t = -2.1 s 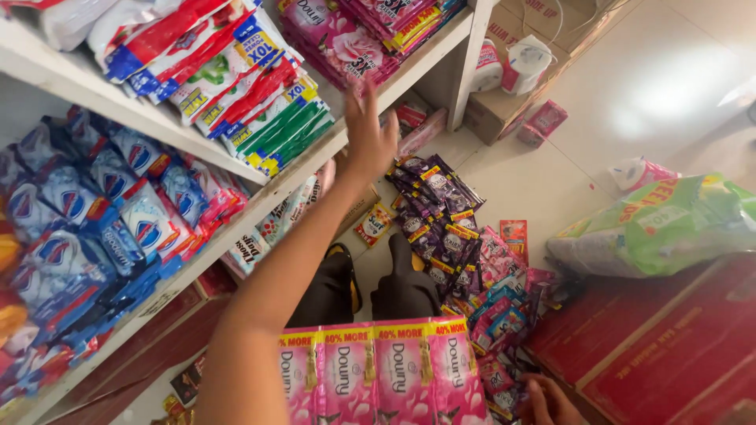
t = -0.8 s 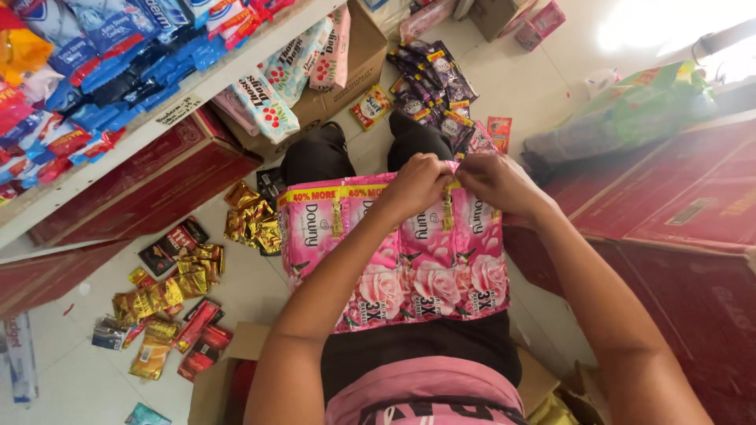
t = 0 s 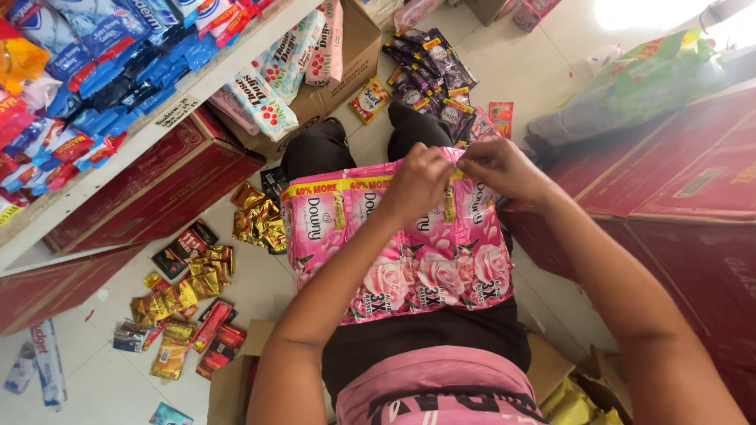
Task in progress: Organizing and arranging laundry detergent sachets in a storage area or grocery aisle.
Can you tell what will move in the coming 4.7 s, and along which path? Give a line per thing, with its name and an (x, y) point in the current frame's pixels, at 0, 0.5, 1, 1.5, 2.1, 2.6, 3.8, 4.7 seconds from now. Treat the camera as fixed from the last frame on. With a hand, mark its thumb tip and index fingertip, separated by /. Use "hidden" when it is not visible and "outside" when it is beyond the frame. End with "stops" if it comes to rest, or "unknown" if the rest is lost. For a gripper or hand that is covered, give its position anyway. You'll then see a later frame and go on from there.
strip of pink Downy sachets: (399, 240) (398, 241) (397, 238) (397, 243) (392, 243) (393, 241) (384, 240) (383, 234)
left hand: (449, 172)/(449, 169) (455, 171)/(456, 168) (454, 172)/(446, 171) (455, 190)/(441, 187) (454, 188)/(454, 190) (451, 195)/(445, 193) (467, 164)/(436, 174) (473, 161)/(448, 167)
right hand: (464, 167)/(465, 171) (466, 175)/(466, 167) (463, 172)/(463, 174) (465, 200)/(480, 187) (461, 195)/(472, 190) (467, 203)/(480, 191) (495, 184)/(480, 188) (511, 192)/(485, 204)

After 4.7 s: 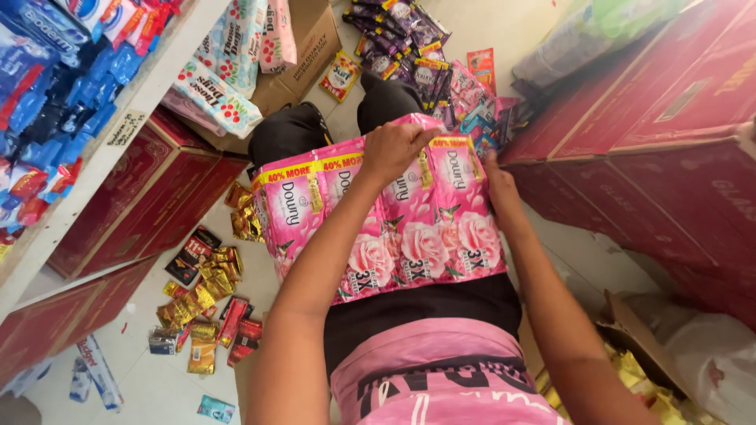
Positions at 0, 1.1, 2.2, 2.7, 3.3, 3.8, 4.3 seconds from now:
strip of pink Downy sachets: (376, 217) (358, 221) (352, 209) (350, 207) (357, 205) (362, 222) (379, 216)
single pink Downy sachet: (468, 208) (461, 210) (464, 177) (474, 176) (523, 211) (550, 184) (430, 129)
left hand: (439, 131)/(418, 141) (412, 124)/(400, 114) (426, 180)/(407, 144) (428, 180)/(413, 143) (431, 179)/(418, 143) (448, 205)/(428, 164) (341, 118)/(374, 108)
right hand: (491, 155)/(467, 171) (490, 170)/(471, 178) (489, 154)/(491, 171) (500, 158)/(498, 178) (561, 178)/(560, 203) (580, 157)/(572, 165) (456, 103)/(460, 118)

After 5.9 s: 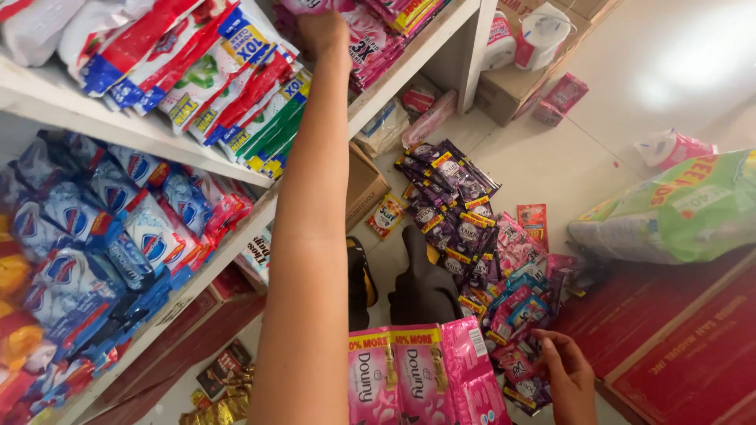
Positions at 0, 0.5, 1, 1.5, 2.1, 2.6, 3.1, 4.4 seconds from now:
strip of pink Downy sachets: (413, 390) (399, 410) (389, 370) (411, 390) (395, 393) (398, 398) (393, 399) (391, 403)
single pink Downy sachet: (317, 9) (344, 69) hidden hidden hidden hidden hidden hidden
left hand: outside (251, 320)/(247, 307) (278, 414)/(302, 408) outside/(287, 424) outside outside (416, 364)/(424, 342) (487, 420)/(474, 412)
right hand: (548, 340)/(539, 334) (489, 394)/(493, 388) outside outside outside/(494, 424) outside/(517, 411) (447, 361)/(441, 348) (500, 388)/(503, 380)

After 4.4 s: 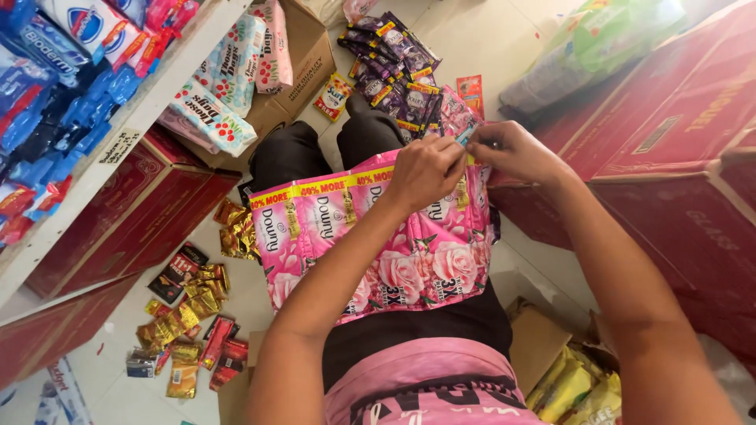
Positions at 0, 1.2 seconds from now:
strip of pink Downy sachets: (378, 236) (393, 245)
left hand: (464, 157)/(453, 159) (464, 185)/(461, 182)
right hand: (472, 151)/(474, 154) (472, 195)/(491, 181)

